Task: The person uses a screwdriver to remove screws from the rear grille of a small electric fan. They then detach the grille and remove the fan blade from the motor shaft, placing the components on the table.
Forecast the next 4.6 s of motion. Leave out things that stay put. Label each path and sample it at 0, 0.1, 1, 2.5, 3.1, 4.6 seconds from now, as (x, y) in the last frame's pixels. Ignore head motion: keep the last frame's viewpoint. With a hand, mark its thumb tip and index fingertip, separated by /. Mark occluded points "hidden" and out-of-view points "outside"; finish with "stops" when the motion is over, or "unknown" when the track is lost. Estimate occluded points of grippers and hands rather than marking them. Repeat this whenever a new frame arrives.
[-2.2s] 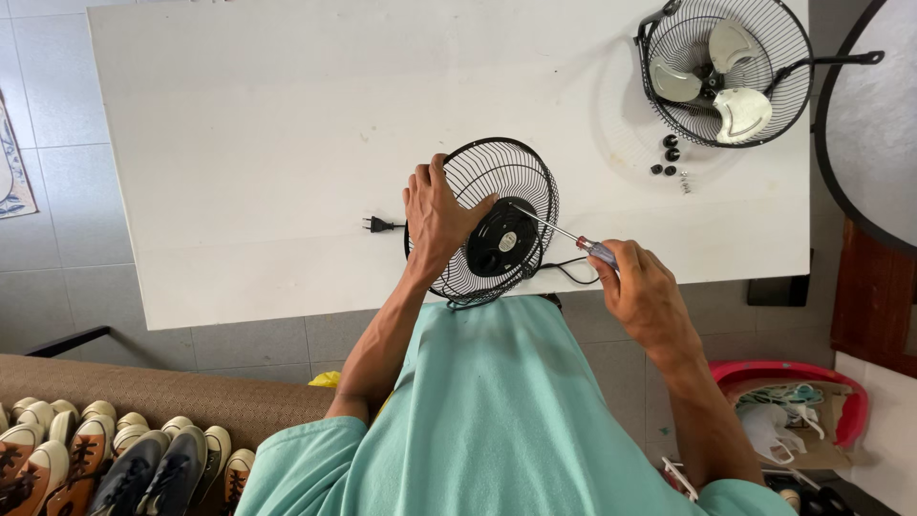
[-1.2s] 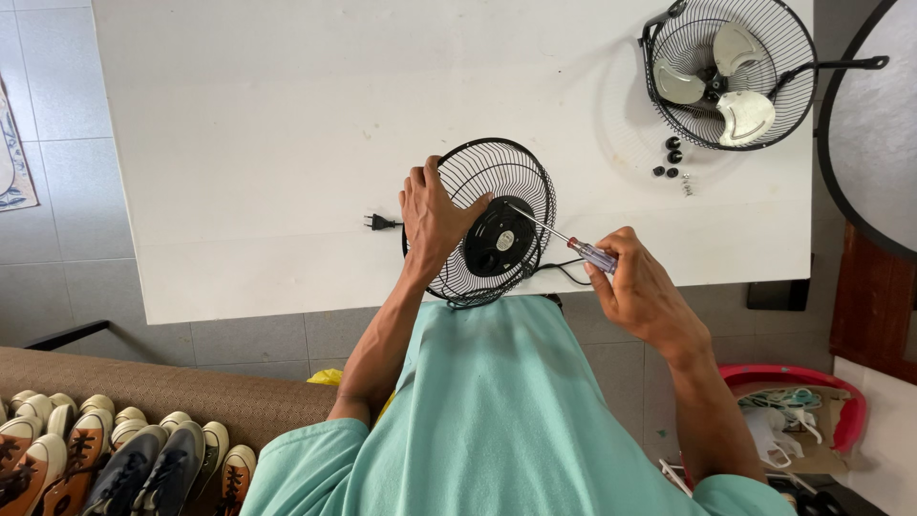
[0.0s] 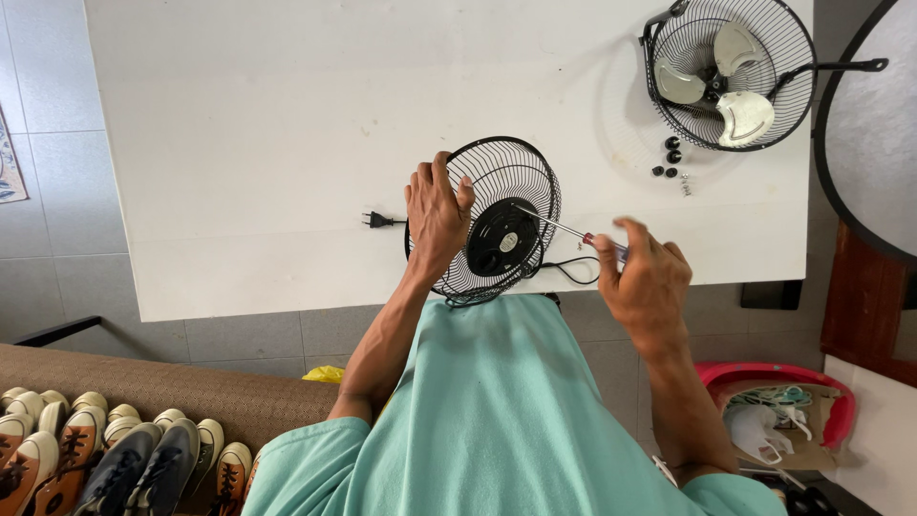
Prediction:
right hand: (601, 236)/(620, 228) (591, 257)/(623, 221) (586, 248)/(606, 252) (586, 244)/(604, 252) (579, 260)/(615, 219) (581, 245)/(620, 210)

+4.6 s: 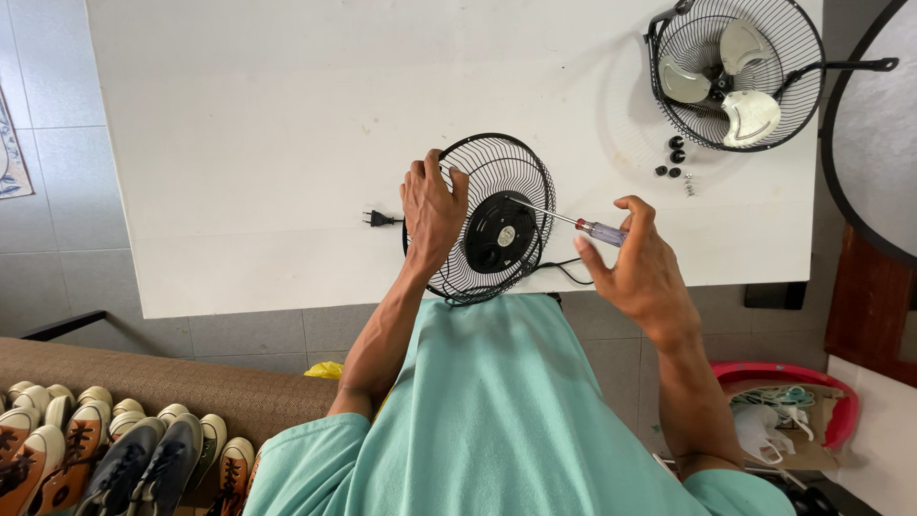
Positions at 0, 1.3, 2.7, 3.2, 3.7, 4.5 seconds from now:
right hand: (586, 243)/(626, 207) (591, 215)/(615, 260) (577, 233)/(605, 259) (572, 231)/(626, 204) (592, 249)/(595, 237) (578, 224)/(620, 259)

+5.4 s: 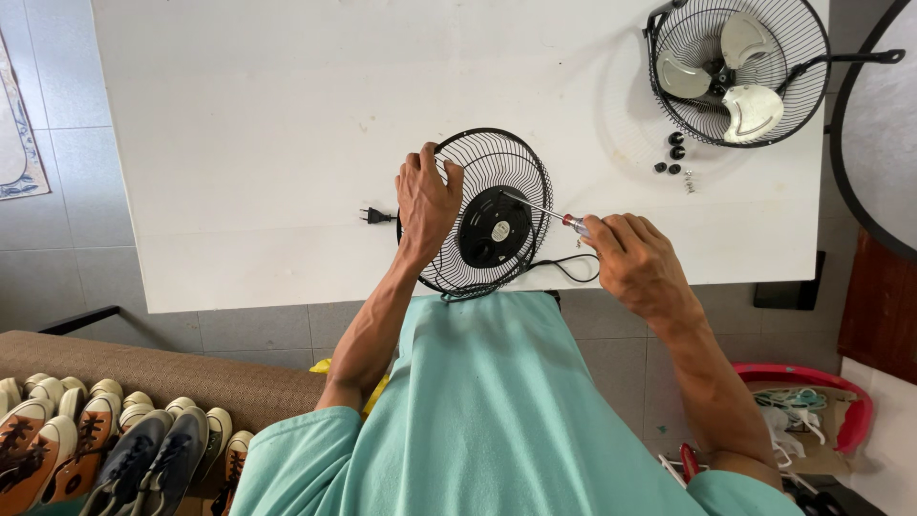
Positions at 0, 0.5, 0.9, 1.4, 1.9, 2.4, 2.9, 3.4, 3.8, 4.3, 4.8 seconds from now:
right hand: (588, 237)/(590, 220) (570, 228)/(595, 246) (577, 213)/(602, 234) (596, 250)/(590, 236) (585, 244)/(586, 225) (576, 238)/(606, 266) (579, 253)/(584, 233) (585, 247)/(581, 229) (577, 242)/(594, 234) (585, 234)/(602, 245) (601, 252)/(571, 230)

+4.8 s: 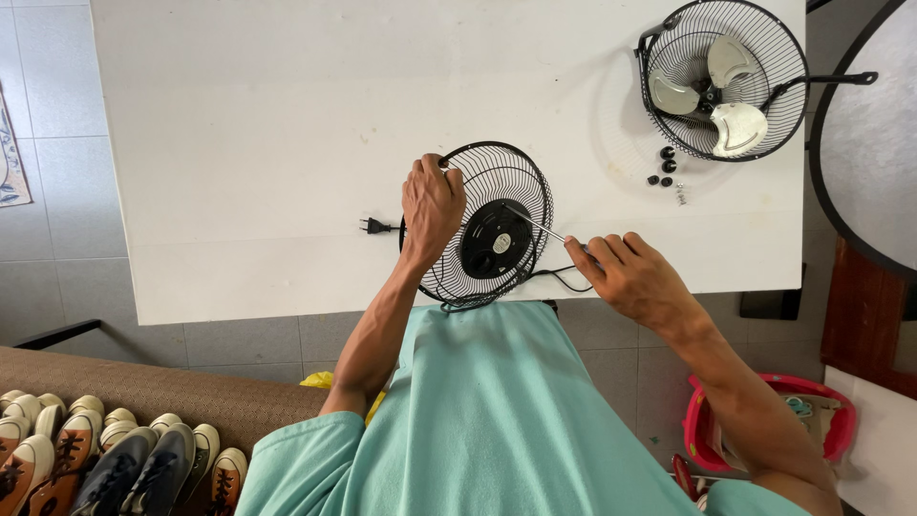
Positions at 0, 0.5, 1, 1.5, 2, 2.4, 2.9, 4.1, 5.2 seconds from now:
right hand: (601, 260)/(572, 238) (574, 247)/(575, 238) (584, 233)/(587, 240) (598, 262)/(568, 241) (572, 255)/(571, 234) (578, 228)/(581, 243) (593, 258)/(573, 235) (576, 247)/(583, 233) (573, 246)/(573, 241)

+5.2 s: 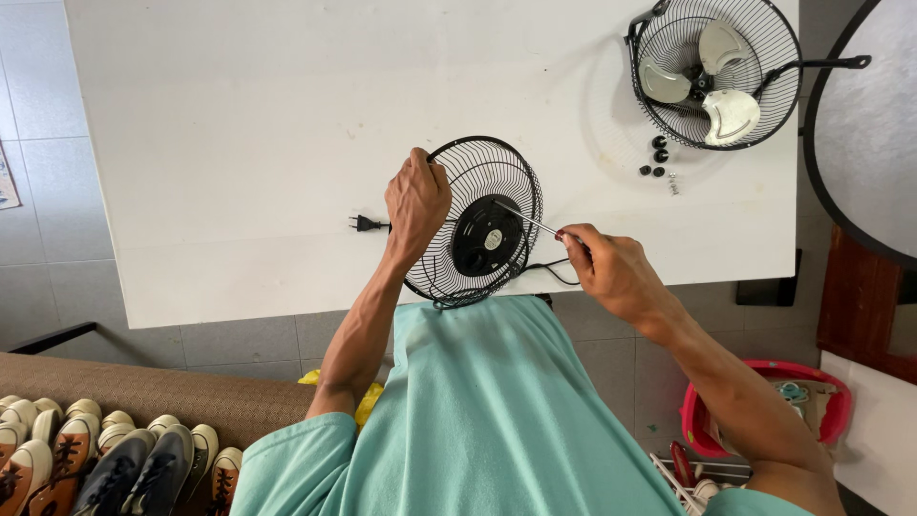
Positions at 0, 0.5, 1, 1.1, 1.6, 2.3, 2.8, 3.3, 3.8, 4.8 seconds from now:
right hand: (565, 241)/(565, 236) (576, 250)/(588, 219) (562, 257)/(560, 237) (558, 254)/(562, 231) (557, 241)/(578, 255) (581, 250)/(563, 229) (563, 244)/(559, 237) (567, 246)/(573, 223) (580, 248)/(557, 230) (561, 230)/(562, 237)

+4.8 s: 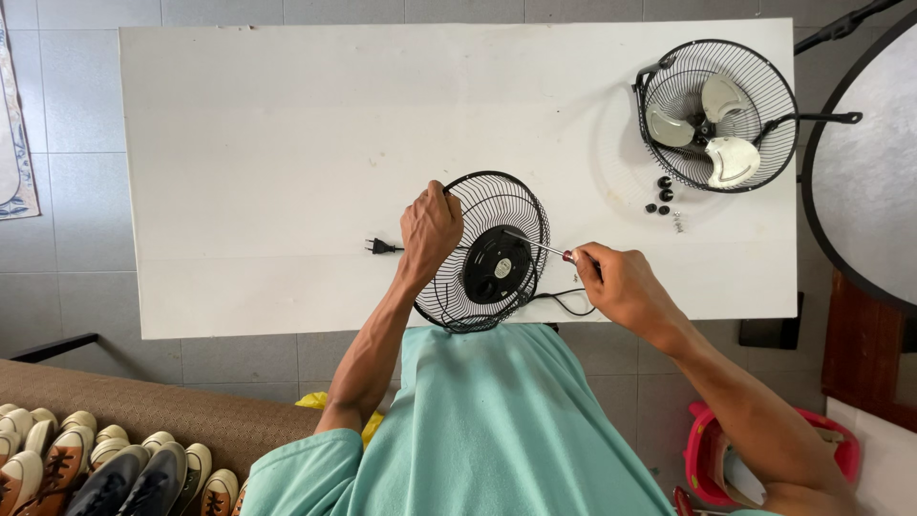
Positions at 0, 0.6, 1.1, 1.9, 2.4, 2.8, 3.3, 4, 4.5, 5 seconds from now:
clear-handled screwdriver: (562, 252) (567, 255) (564, 251) (564, 250) (565, 245) (567, 244) (567, 245) (568, 252) (568, 267) (552, 273)
right hand: (575, 257)/(576, 264) (588, 275)/(593, 257) (595, 273)/(587, 253) (581, 266)/(589, 251) (579, 258)/(588, 257) (584, 253)/(591, 257) (583, 259)/(589, 248) (586, 266)/(591, 259) (584, 288)/(589, 276) (561, 288)/(561, 274)

